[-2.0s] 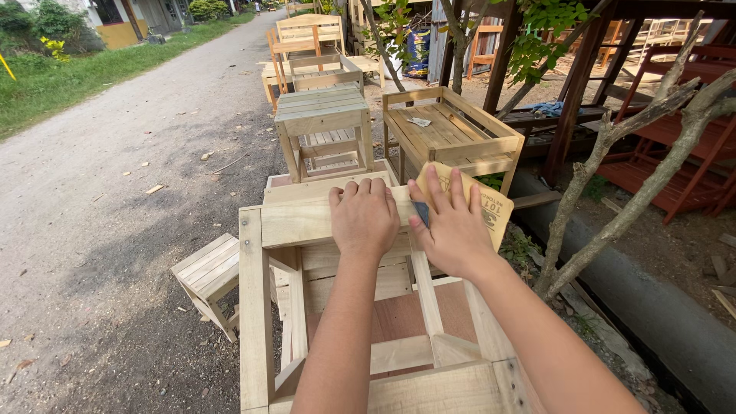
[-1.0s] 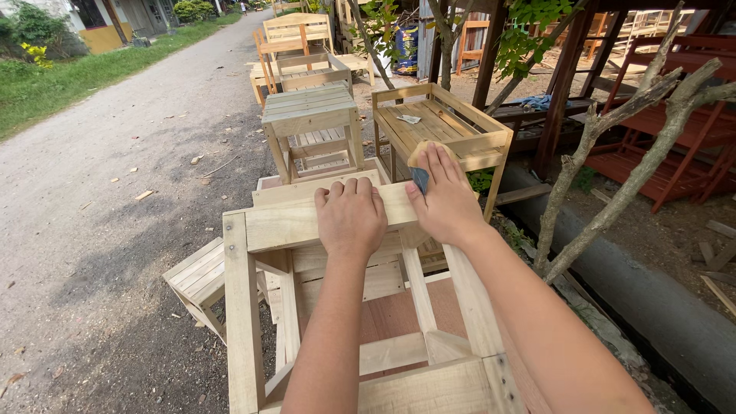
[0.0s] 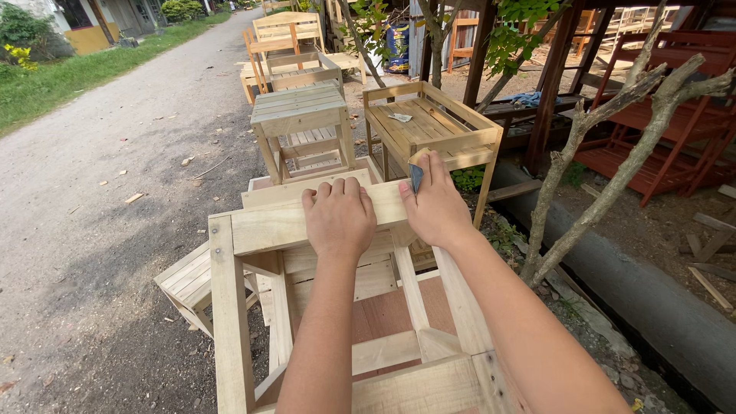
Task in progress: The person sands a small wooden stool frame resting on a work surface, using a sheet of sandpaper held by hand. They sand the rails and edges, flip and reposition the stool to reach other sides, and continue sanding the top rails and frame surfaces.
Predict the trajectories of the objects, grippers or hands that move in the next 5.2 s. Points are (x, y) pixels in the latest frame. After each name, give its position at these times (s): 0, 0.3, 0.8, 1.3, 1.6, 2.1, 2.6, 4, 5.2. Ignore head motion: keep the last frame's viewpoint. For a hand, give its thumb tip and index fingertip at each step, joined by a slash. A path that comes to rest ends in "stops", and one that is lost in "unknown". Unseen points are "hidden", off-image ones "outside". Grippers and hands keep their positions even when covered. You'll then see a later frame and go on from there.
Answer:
folded sandpaper sheet: (420, 170) (429, 205) (423, 191) (445, 189) (453, 233) (438, 211) (420, 200) (413, 177) (434, 217)
left hand: (362, 191)/(353, 194) (361, 192)/(354, 196) (363, 193)/(354, 195) (364, 191)/(357, 195) (364, 191)/(357, 192) (358, 192)/(353, 189) (346, 190)/(337, 199) stops
right hand: (404, 190)/(429, 160) (414, 229)/(434, 187) (409, 204)/(432, 170) (391, 193)/(406, 158) (394, 238)/(401, 193) (380, 219)/(384, 180) (358, 208)/(363, 170) (365, 190)/(366, 164) (371, 221)/(381, 179)

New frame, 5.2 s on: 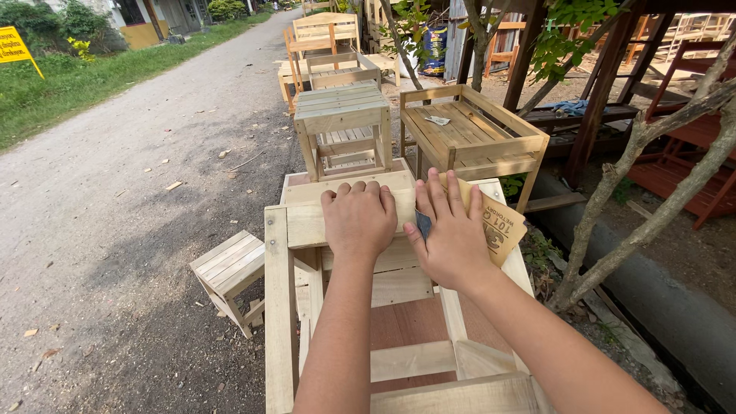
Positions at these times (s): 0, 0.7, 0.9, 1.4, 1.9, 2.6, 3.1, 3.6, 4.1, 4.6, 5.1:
folded sandpaper sheet: (477, 219) (482, 219) (476, 204) (479, 211) (481, 220) (483, 215) (491, 226) (463, 207) (484, 227) (482, 223) (479, 224)
right hand: (408, 219)/(421, 176) (409, 199)/(428, 162) (410, 182)/(431, 155) (414, 191)/(431, 168) (415, 184)/(429, 183) (421, 184)/(434, 183) (421, 203)/(434, 174) (425, 154)/(439, 175) (424, 209)/(435, 187) (423, 190)/(435, 169) (420, 185)/(426, 171)

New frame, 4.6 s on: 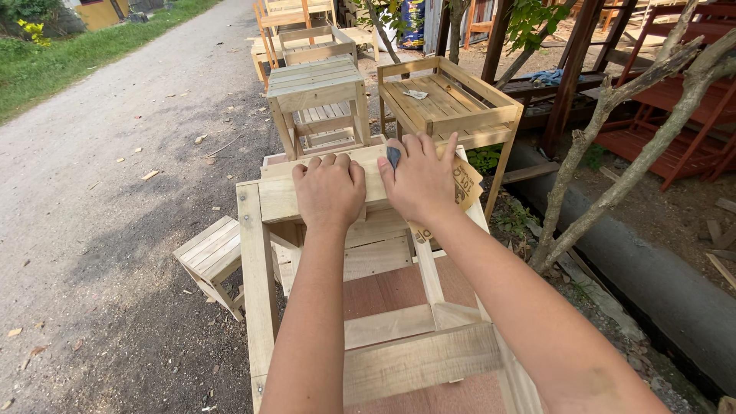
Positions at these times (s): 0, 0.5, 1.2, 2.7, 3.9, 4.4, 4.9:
folded sandpaper sheet: (443, 190) (441, 191) (493, 238) (488, 188) (461, 167) (471, 165) (486, 165)
right hand: (384, 160)/(397, 139) (382, 156)/(389, 142) (427, 176)/(442, 140) (438, 202)/(447, 160) (447, 178)/(463, 147) (440, 180)/(456, 143) (425, 166)/(441, 132)

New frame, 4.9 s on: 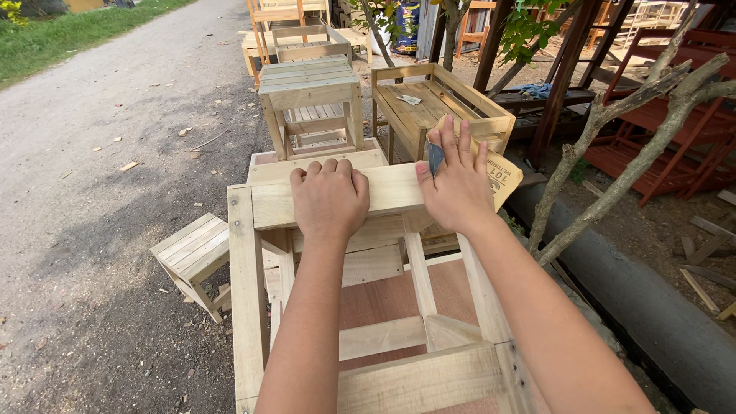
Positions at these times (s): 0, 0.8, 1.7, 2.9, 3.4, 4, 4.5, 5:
folded sandpaper sheet: (481, 175) (462, 164) (471, 148) (480, 187) (448, 173) (339, 191) (363, 189) (363, 200)
pale wooden stool frame: (368, 283) (369, 285) (372, 284) (372, 285) (372, 287) (391, 289) stops
left hand: (355, 170)/(345, 177) (354, 173)/(346, 178) (357, 173)/(349, 178) (354, 175)/(347, 181) (326, 179)/(327, 179) (260, 191)/(239, 185) (267, 188)/(249, 186) (274, 189)/(255, 187)
right hand: (419, 173)/(436, 139) (405, 149)/(422, 114) (412, 150)/(427, 127) (427, 191)/(439, 154) (379, 165)/(399, 133) (295, 203)/(293, 171) (310, 187)/(322, 157) (309, 200)/(323, 174)

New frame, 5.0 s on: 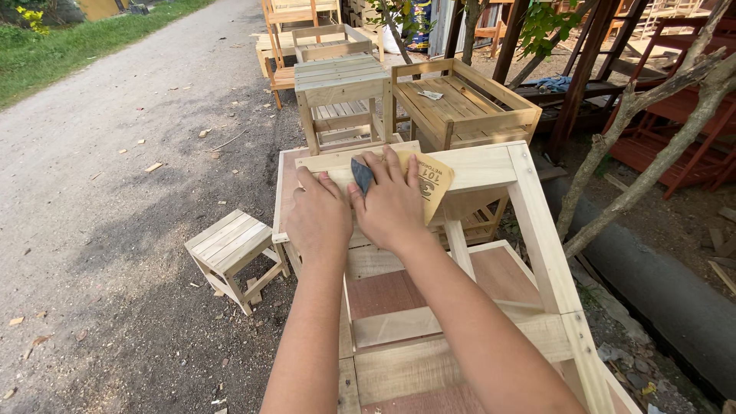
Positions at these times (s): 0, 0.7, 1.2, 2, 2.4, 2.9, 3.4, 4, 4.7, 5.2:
folded sandpaper sheet: (408, 184) (464, 163) (451, 163) (418, 173) (503, 159) (482, 164) (469, 162) (484, 179) (474, 189) (492, 161)
pale wooden stool frame: (439, 267) (429, 266) (423, 262) (433, 266) (436, 268) (437, 266) stops
left hand: (324, 173)/(304, 173) (327, 175)/(300, 155) (339, 175)/(326, 151) (345, 172)/(332, 161) (343, 169)/(333, 162) (341, 170)/(330, 164) stops
right hand: (357, 184)/(367, 160) (417, 170)/(418, 141) (402, 177)/(392, 151) (367, 165)/(369, 133) (440, 140)/(448, 120) (419, 144)/(426, 124) (417, 172)/(429, 140) (423, 181)/(426, 144) (417, 193)/(413, 154) (439, 168)/(442, 136)

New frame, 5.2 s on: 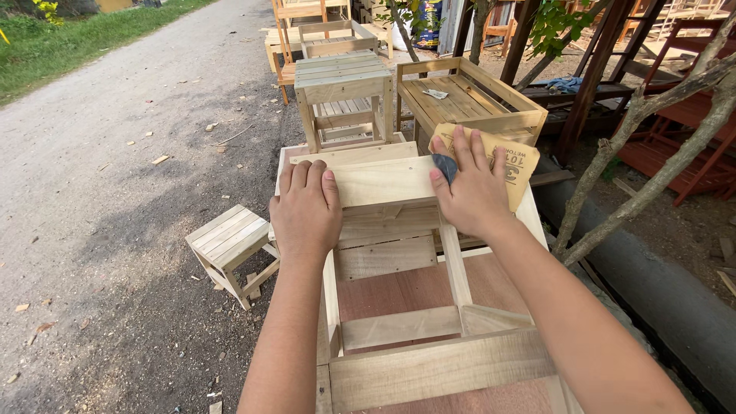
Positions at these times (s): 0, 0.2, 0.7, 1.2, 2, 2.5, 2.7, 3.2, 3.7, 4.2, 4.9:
folded sandpaper sheet: (486, 167) (502, 164) (490, 190) (460, 167) (450, 186) (447, 186) (447, 174) (447, 196) (457, 186) (462, 182) (467, 179)
right hand: (432, 172)/(437, 139) (448, 168)/(449, 137) (424, 198)/(433, 151) (407, 185)/(413, 149) (388, 200)/(395, 158) (385, 200)/(393, 158) (386, 189)/(395, 151) (381, 196)/(386, 155) (397, 194)/(408, 157) (404, 183)/(416, 149) (409, 184)/(420, 150)

